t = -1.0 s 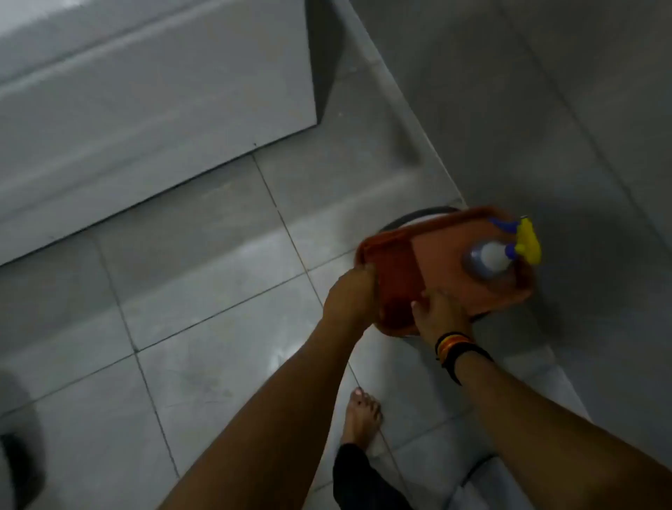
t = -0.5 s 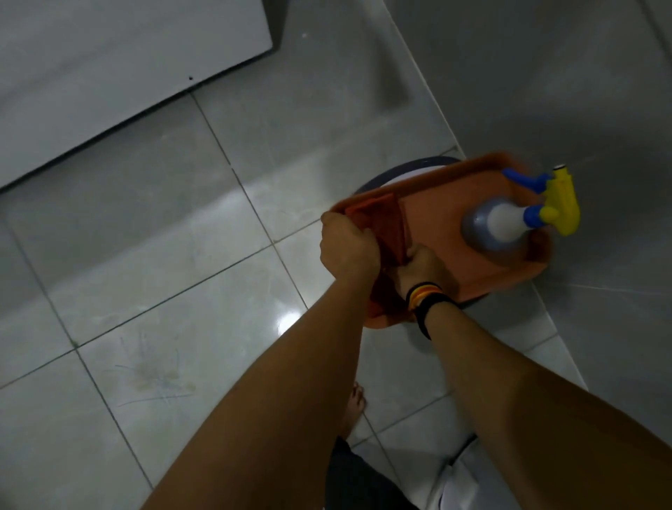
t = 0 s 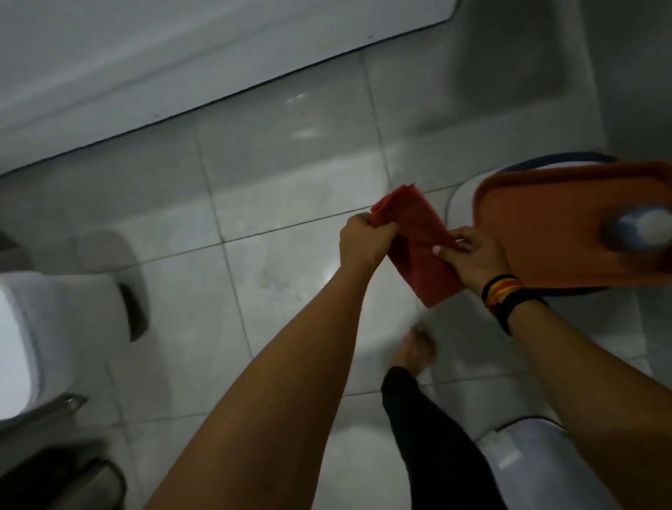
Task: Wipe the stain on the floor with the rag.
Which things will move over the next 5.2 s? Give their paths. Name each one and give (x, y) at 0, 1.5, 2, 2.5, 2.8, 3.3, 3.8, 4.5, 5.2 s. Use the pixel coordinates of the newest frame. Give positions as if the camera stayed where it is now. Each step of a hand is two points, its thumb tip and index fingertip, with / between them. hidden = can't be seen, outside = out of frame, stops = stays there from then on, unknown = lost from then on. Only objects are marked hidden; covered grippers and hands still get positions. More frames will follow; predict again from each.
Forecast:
red folded rag: (420, 246) (307, 327) (302, 320) (282, 287) (303, 272) (289, 284) (281, 291) (268, 262) (270, 315)
left hand: (396, 230)/(390, 235) (238, 307)/(224, 296) (239, 306)/(224, 296) (240, 306)/(225, 296) (238, 306)/(226, 296) (240, 306)/(227, 295) (239, 307)/(228, 296) (240, 307)/(228, 295) (269, 332)/(254, 325)
right hand: (433, 251)/(438, 244) (302, 328)/(299, 305) (297, 320)/(293, 299) (273, 286)/(275, 265) (293, 270)/(302, 248) (278, 280)/(279, 260) (273, 290)/(266, 272) (255, 258)/(259, 239) (279, 304)/(288, 284)

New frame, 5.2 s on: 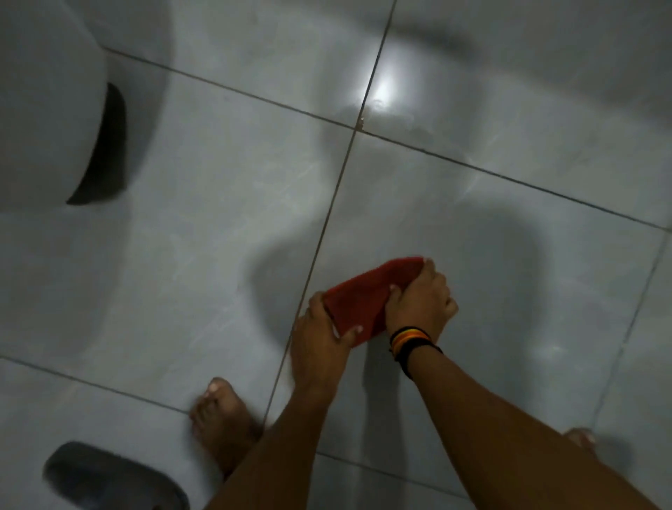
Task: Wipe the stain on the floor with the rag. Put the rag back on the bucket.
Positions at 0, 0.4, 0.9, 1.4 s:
red folded rag: (373, 298) (410, 328) outside outside
left hand: (360, 327)/(329, 298) (370, 327)/(360, 324) outside outside
right hand: (398, 288)/(433, 263) (419, 334)/(433, 318) outside outside

